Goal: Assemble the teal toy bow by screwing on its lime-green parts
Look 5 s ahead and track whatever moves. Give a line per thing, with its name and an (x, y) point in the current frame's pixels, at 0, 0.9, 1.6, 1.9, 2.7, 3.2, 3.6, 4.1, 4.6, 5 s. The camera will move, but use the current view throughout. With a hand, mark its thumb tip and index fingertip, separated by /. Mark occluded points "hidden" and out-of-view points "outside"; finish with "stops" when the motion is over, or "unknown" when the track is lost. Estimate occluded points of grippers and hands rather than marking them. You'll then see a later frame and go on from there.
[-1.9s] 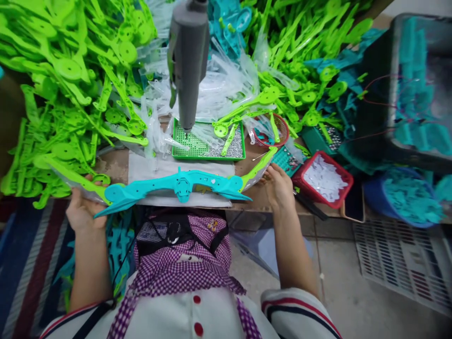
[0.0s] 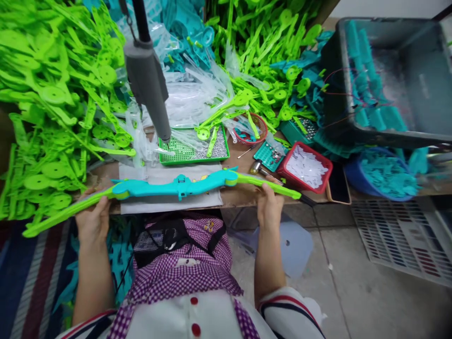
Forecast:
teal toy bow with lime-green limbs: (182, 186) (178, 192) (177, 190) (177, 189) (183, 186) (190, 180) (189, 178) (184, 181) (187, 178) (178, 178)
small black-handled mallet: (277, 182) (269, 179) (250, 207) (246, 202) (272, 207) (178, 193) (166, 191) (150, 197) (172, 188) (186, 206)
left hand: (110, 196)/(91, 191) (171, 202)/(174, 183) (166, 200)/(178, 191) (166, 200)/(178, 190) (174, 196)/(182, 186) (117, 205)/(112, 195) (99, 216)/(100, 226) (97, 214)/(98, 223) (102, 215)/(92, 213) (64, 208)/(63, 208)
right hand: (260, 183)/(264, 179) (262, 174)/(263, 171) (242, 198)/(236, 199) (238, 195)/(235, 198) (264, 200)/(258, 208) (165, 187)/(168, 197) (147, 191)/(158, 191) (114, 197)/(131, 194) (149, 186)/(159, 185) (171, 213)/(179, 210)

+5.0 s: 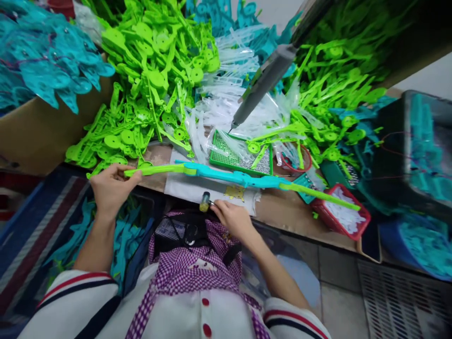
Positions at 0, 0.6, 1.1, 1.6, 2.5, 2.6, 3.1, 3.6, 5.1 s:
teal toy bow with lime-green limbs: (239, 179) (253, 176) (256, 174) (250, 173) (258, 172) (256, 170) (260, 171) (275, 176) (274, 190)
small black-handled mallet: (220, 207) (212, 181) stops
left hand: (139, 170)/(134, 169) (147, 153)/(139, 154) (177, 162)/(179, 153) (185, 160)/(185, 154) (218, 165)/(214, 158) (222, 160)/(213, 153) (215, 155)/(200, 167) (186, 163)/(201, 158) (273, 199)/(283, 187)
right hand: (211, 209)/(214, 209) (209, 175)/(204, 169) (185, 165)/(185, 160) (196, 168)/(191, 157) (293, 190)/(291, 179) (290, 198)/(290, 189) (325, 199)/(328, 193) (334, 200)/(337, 189) (338, 229)/(345, 217)

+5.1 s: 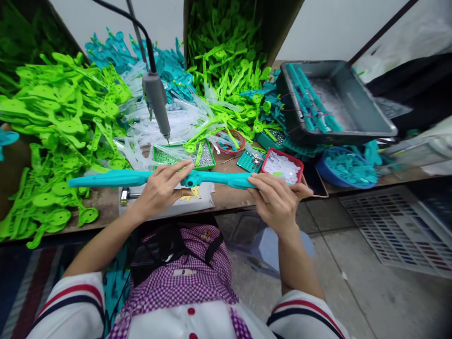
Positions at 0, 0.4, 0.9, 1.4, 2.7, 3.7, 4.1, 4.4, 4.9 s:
teal toy bow with lime-green limbs: (189, 179) (189, 169) (148, 199) outside hidden hidden hidden hidden hidden
teal bow half-shell with wires: (316, 101) (316, 101) hidden hidden hidden (325, 93) (388, 45) (303, 96) (199, 121)
left hand: (192, 187)/(194, 174) (188, 176)/(198, 164) (151, 209)/(151, 192) outside (58, 205)/(56, 197) (147, 196)/(142, 184) (161, 200)/(157, 186) (241, 185)/(240, 166) (208, 167)/(206, 155)
right hand: (249, 187)/(243, 177) (289, 185)/(296, 164) (290, 201)/(310, 180) unknown

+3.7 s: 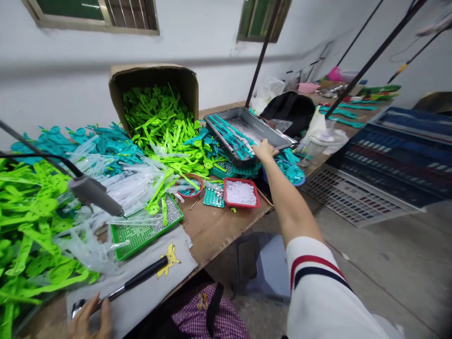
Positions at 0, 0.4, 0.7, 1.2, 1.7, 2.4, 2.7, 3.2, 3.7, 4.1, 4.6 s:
teal bow half-shell with wires: (237, 135) (250, 110) (221, 148) (148, 187) (177, 202) (179, 236) (190, 227) (183, 240) (170, 246) (165, 251) (167, 249)
left hand: (106, 301)/(95, 286) (123, 301)/(113, 287) (203, 242)/(196, 221) (170, 231)/(165, 217) (161, 249)/(149, 221) (136, 320)/(155, 267) (148, 292)/(166, 283) (157, 320)/(162, 305) (159, 293)/(161, 290) (162, 276)/(167, 282) (163, 277)/(169, 281)
right hand: (253, 144)/(259, 145) (258, 155)/(263, 150) (223, 210)/(229, 199) (190, 254)/(192, 235) (181, 217)/(179, 213) (191, 253)/(183, 253) (195, 253)/(195, 248) (195, 260)/(194, 260) (180, 254)/(181, 251) (163, 280)/(159, 273) (163, 280)/(156, 279)

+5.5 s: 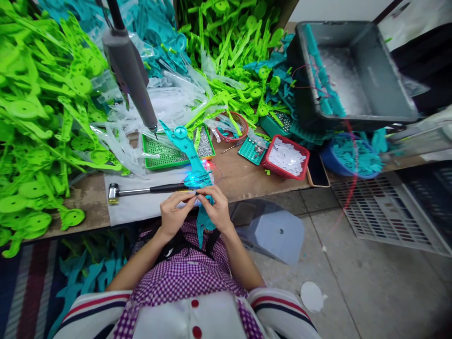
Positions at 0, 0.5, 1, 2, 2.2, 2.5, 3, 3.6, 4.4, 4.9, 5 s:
small black-handled mallet: (150, 190) (150, 190) (150, 190) (250, 185) (249, 169) (245, 168) stops
teal bow half-shell with wires: (198, 178) (198, 176) (203, 178) (224, 205) (229, 212) (239, 225) (178, 183) (176, 184) (177, 190) (176, 207) (174, 206)
left hand: (195, 197)/(196, 196) (192, 198)/(194, 197) (194, 210)/(190, 186) (249, 188)/(261, 191) (255, 183)/(266, 182) (249, 267)/(246, 276) (188, 215)/(194, 219) (190, 241)/(193, 228) (178, 206)/(176, 173) (173, 227)/(176, 191) (171, 228)/(176, 192)
right hand: (199, 196)/(194, 190) (202, 199)/(199, 187) (205, 166)/(201, 159) unknown

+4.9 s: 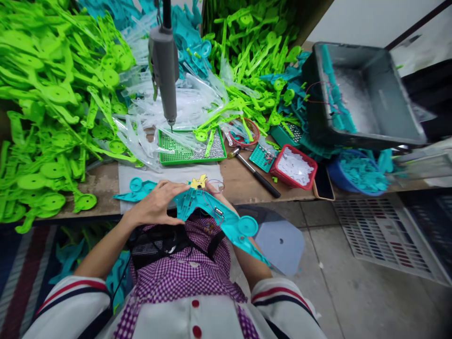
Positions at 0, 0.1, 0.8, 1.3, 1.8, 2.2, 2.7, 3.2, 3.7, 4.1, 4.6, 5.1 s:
teal bow half-shell with wires: (191, 201) (188, 200) (179, 184) (184, 181) stops
left hand: (183, 221)/(191, 185) (181, 222)/(189, 187) (179, 203)/(181, 175) (183, 196)/(185, 172) (184, 196)/(186, 173) (184, 194)/(185, 172) (220, 225)/(213, 199) (227, 222)/(223, 225) (180, 207)/(182, 213) (125, 213)/(125, 213) (160, 207)/(171, 203) (181, 205)/(181, 201)
right hand: (203, 180)/(191, 187) (201, 185)/(196, 186) (257, 226)/(247, 221) (223, 180)/(218, 174) (203, 158)/(196, 161) (298, 213)/(272, 224) (294, 190)/(271, 190) (304, 179)/(297, 169) (275, 170)/(278, 161) (276, 186)/(280, 180) (276, 213)/(276, 213) (191, 213)/(186, 213)

